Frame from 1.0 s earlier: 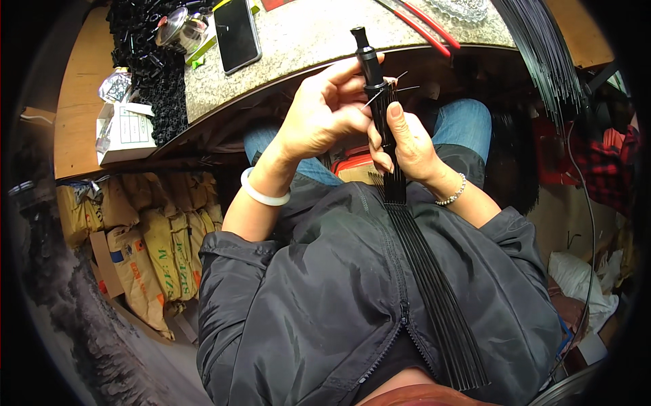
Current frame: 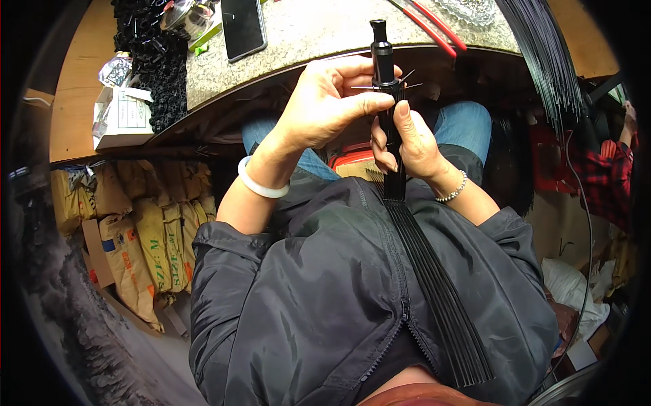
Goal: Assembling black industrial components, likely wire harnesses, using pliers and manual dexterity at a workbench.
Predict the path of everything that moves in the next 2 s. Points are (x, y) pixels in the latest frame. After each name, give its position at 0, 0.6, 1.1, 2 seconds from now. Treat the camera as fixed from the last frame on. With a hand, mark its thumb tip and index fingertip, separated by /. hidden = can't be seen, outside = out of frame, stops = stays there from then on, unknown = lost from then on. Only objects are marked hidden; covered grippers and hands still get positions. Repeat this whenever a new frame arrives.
black umbrella rib bundle with plastic hub: (395, 181) (399, 168) (384, 100) (370, 91)
left hand: (388, 103)/(396, 70) (389, 97)/(398, 72) (348, 52)/(390, 50) (380, 40)/(367, 21)
right hand: (406, 102)/(382, 144) (413, 104)/(390, 148) (400, 69)/(373, 113) (378, 57)/(359, 68)

